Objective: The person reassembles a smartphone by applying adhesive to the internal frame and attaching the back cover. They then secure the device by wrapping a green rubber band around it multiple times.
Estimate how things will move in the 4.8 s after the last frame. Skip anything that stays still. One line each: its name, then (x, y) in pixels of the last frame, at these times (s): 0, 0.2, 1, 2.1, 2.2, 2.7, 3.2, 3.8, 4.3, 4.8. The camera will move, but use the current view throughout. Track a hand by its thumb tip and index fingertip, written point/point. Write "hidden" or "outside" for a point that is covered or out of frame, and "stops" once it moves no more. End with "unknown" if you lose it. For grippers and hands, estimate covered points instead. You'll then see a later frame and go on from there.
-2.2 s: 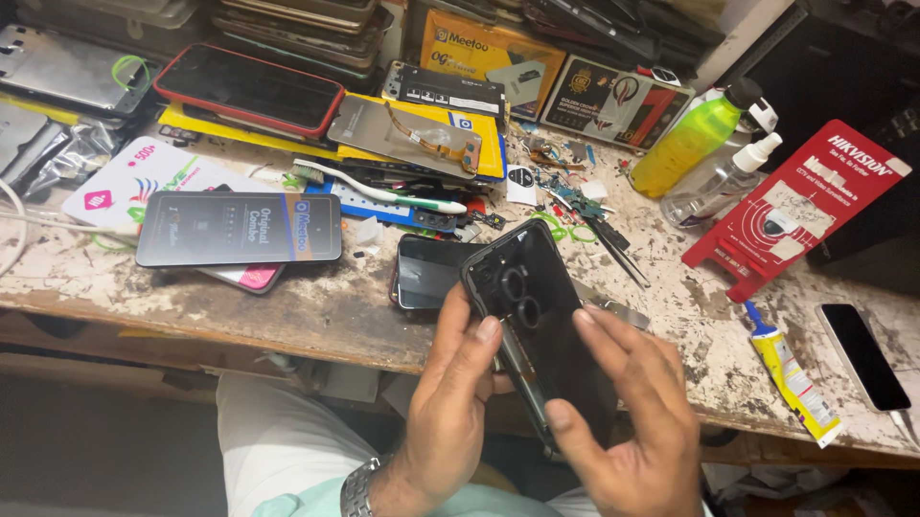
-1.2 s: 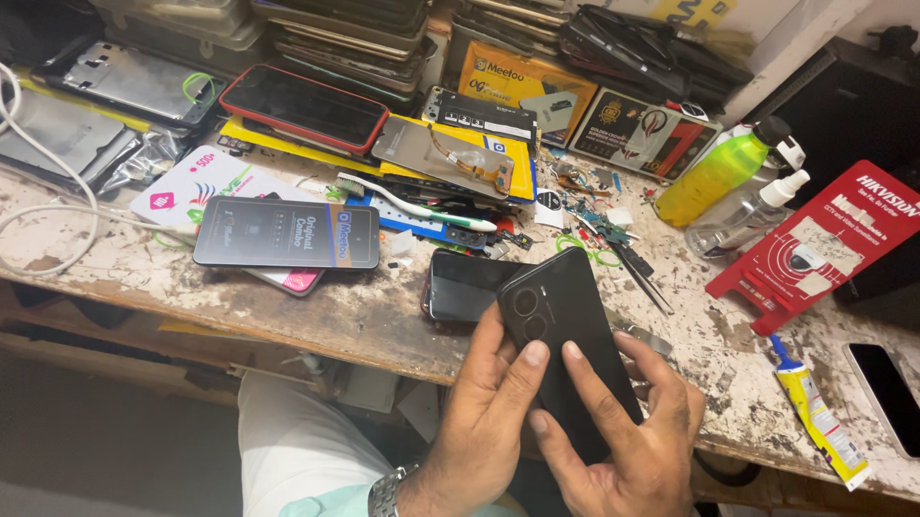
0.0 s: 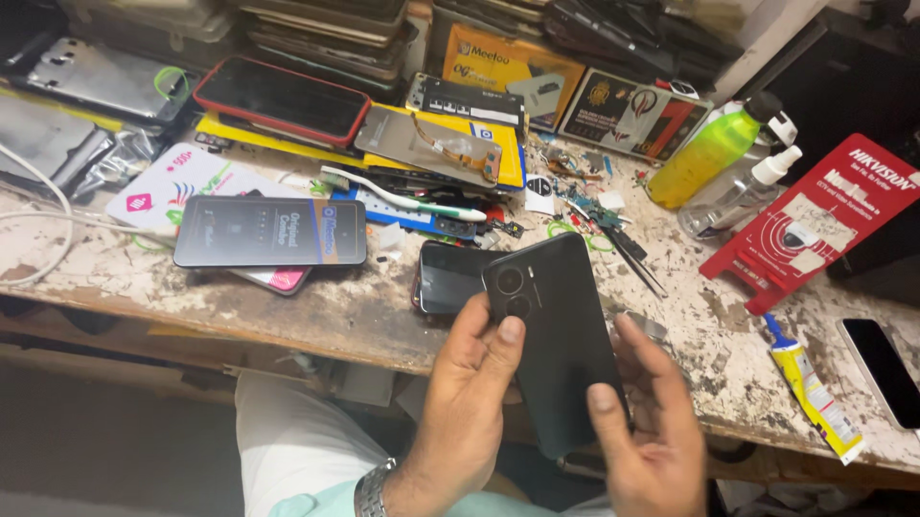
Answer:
black smartphone body: (556, 346) (553, 345) (542, 341) (533, 353) (531, 351) (545, 357) (552, 354) (560, 346) (558, 351) (565, 368)
dark teal phone back cover: (558, 345) (554, 344) (544, 340) (690, 324) (690, 322) (686, 324) (596, 341) (562, 344) (559, 349) (565, 370)
left hand: (513, 321)/(536, 292) (510, 319)/(533, 290) (490, 317)/(520, 284) (427, 325)/(486, 289) (425, 324)/(482, 288) (450, 326)/(482, 291) (475, 321)/(522, 293) (513, 326)/(531, 281) (519, 333)/(529, 283) (531, 355)/(544, 303)
right hand: (588, 390)/(617, 323) (574, 414)/(624, 332) (545, 430)/(594, 352) (775, 386)/(679, 322) (775, 387)/(679, 323) (778, 392)/(686, 323) (622, 440)/(620, 357) (559, 434)/(587, 368) (550, 435)/(579, 372) (641, 340)/(633, 296)

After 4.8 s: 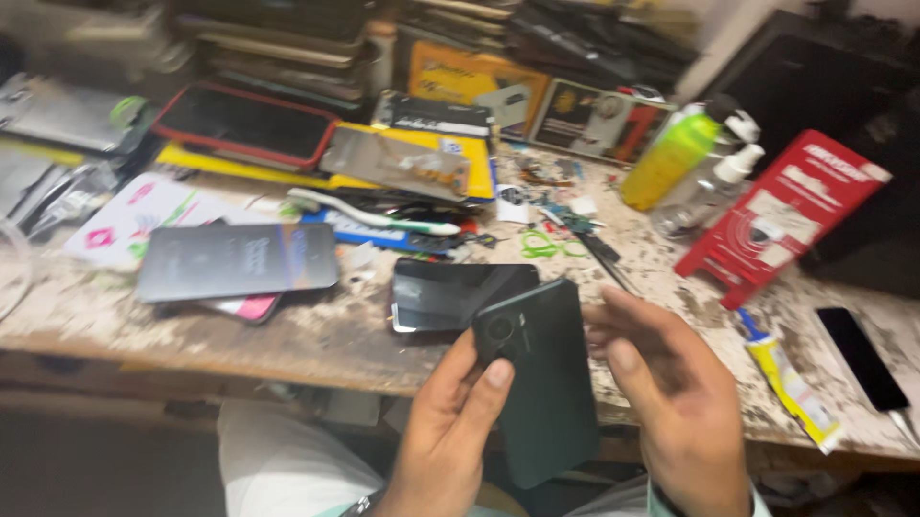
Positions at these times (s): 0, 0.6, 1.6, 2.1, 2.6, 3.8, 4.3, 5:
black smartphone body: (538, 382) (547, 413) (537, 417) (538, 398) (528, 391) (500, 327) (496, 321) (490, 319)
dark teal phone back cover: (538, 383) (547, 414) (537, 418) (537, 399) (528, 391) (500, 327) (496, 321) (490, 319)
left hand: (503, 371)/(516, 317) (530, 391)/(549, 354) (528, 389)/(535, 361) (520, 364)/(534, 340) (509, 343)/(525, 318) (506, 339)/(492, 295) (504, 341)/(484, 288) (503, 339)/(474, 285)
right hand: (611, 350)/(603, 306) (606, 335)/(584, 324) (592, 349)/(568, 356) (603, 338)/(572, 325) (573, 377)/(572, 374) (549, 413)/(550, 421) (564, 416)/(549, 412) (559, 403)/(540, 395)

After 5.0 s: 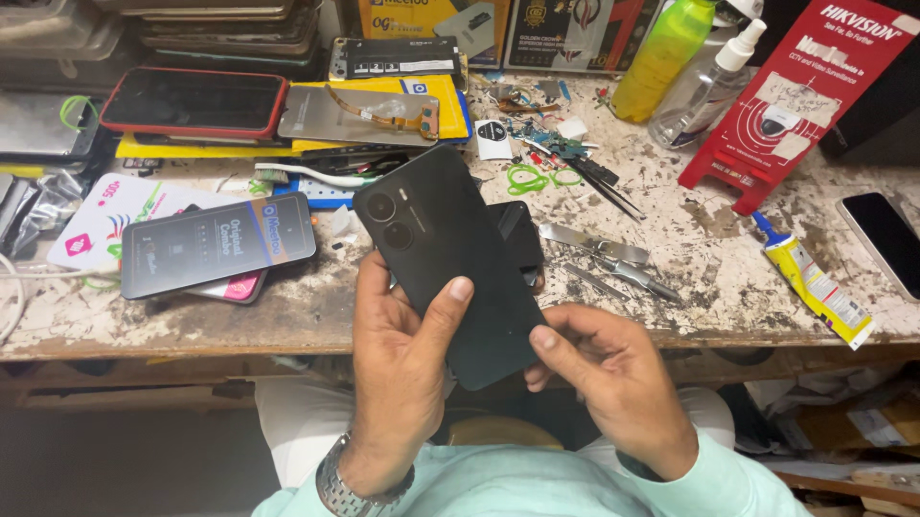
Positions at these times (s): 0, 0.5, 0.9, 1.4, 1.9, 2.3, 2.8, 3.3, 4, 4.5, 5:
black smartphone body: (451, 266) (469, 259) (465, 256) (467, 261) (461, 253) (450, 252) (444, 249) (444, 260) (480, 300) (487, 311) (477, 314)
dark teal phone back cover: (451, 266) (469, 259) (465, 256) (467, 261) (461, 253) (450, 252) (444, 249) (444, 260) (480, 300) (487, 311) (477, 315)
left hand: (458, 285)/(423, 232) (461, 285)/(443, 234) (454, 279)/(438, 232) (455, 275)/(445, 236) (452, 277)/(433, 236) (450, 281)/(426, 233) (442, 277)/(417, 225) (442, 291)/(420, 245) (454, 329)/(452, 269) (460, 336)/(464, 280) (461, 320)/(464, 286)
right hand: (541, 339)/(525, 334) (557, 301)/(542, 314) (514, 364)/(514, 347) (512, 352)/(532, 346) (503, 363)/(503, 356) (492, 361)/(478, 351) (478, 372)/(467, 348) (469, 378)/(457, 323) (542, 298)/(534, 294) (540, 326)/(533, 311) (529, 344)/(525, 316)

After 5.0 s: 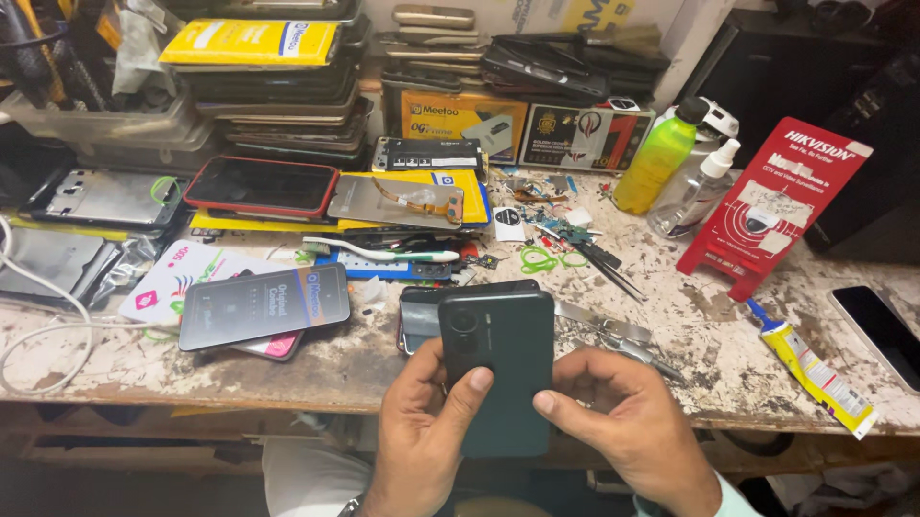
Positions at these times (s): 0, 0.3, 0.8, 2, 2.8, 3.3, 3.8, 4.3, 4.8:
black smartphone body: (497, 373) (508, 384) (513, 393) (451, 332) (431, 370) (448, 367) (438, 359) (442, 365) (481, 330)
dark teal phone back cover: (497, 375) (508, 387) (513, 396) hidden hidden hidden hidden hidden hidden
green rubber band: hidden hidden hidden hidden hidden hidden (521, 253) (525, 247) (542, 275)
left hand: (484, 378)/(487, 348) (495, 395)/(495, 357) (499, 399)/(499, 363) (442, 390)/(443, 344) (405, 342)/(411, 315) (428, 344)/(434, 319) (415, 338)/(420, 310) (420, 337)/(425, 313) (460, 294)/(466, 272)
right hand: (544, 404)/(540, 379) (579, 353)/(566, 326) (574, 344)/(568, 327) (471, 399)/(482, 372) (563, 261)/(567, 257) (586, 237)/(584, 218) (532, 260)/(537, 252) (534, 231)/(535, 224) (549, 267)/(538, 259)

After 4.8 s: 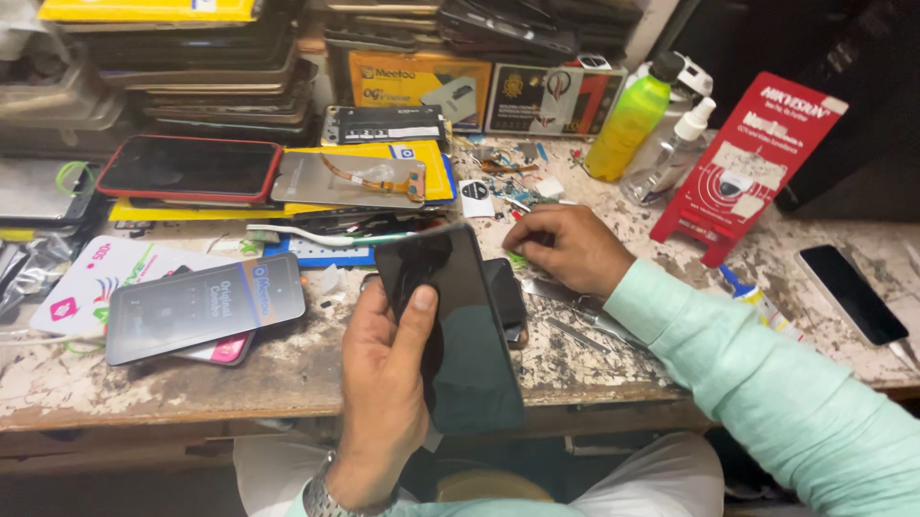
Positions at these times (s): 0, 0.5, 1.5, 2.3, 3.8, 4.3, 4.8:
black smartphone body: (451, 329) (469, 284) (534, 303) (543, 322) (429, 252) (509, 319) (465, 275)
green rubber band: (516, 258) (525, 272) hidden (596, 333) (440, 218) (593, 266) (491, 248)
left hand: (427, 291)/(433, 264) (443, 245)/(452, 226) (467, 305)/(476, 272) (509, 359)/(540, 296) (431, 247)/(448, 213) (472, 336)/(477, 304) (476, 297)/(497, 250)
right hand: (524, 250)/(512, 241) (531, 259)/(508, 218) (599, 321)/(603, 300) (590, 382)/(615, 250) (702, 333)/(709, 341) (615, 401)/(578, 267) (695, 355)/(708, 288)

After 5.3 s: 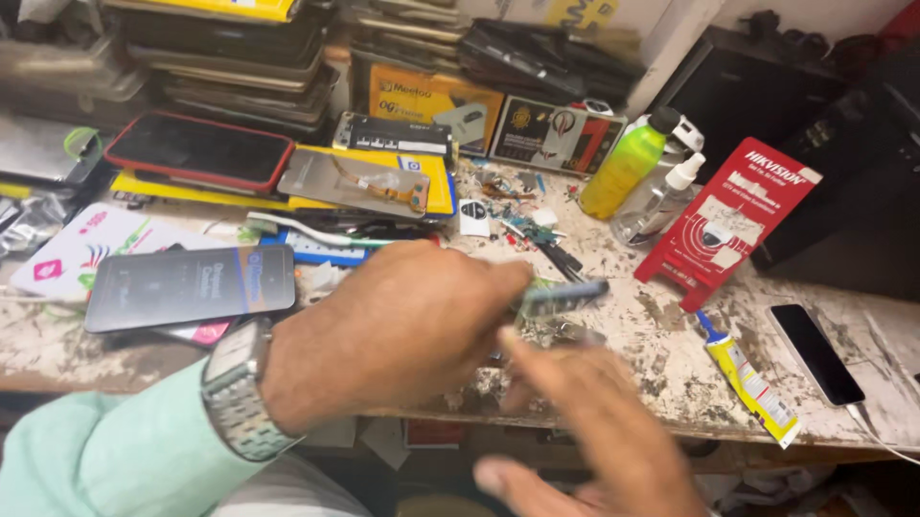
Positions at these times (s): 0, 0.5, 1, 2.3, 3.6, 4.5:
black smartphone body: (539, 297) (419, 313) (424, 334) (482, 326) (655, 261) (649, 351)
green rubber band: (465, 265) (434, 261) (427, 284) (488, 254) (626, 224) hidden
green rubber band: hidden hidden (516, 287) (541, 291) (521, 268) hidden
left hand: (488, 330)/(490, 302) (436, 288)/(450, 256) (433, 306)/(443, 274) (508, 294)/(503, 297) (514, 252)/(502, 251) (586, 363)/(615, 342)
right hand: (508, 468)/(529, 339) (612, 294)/(608, 277) (518, 274)/(518, 266) (607, 277)/(607, 266) (699, 304)/(688, 301) (646, 369)/(667, 344)

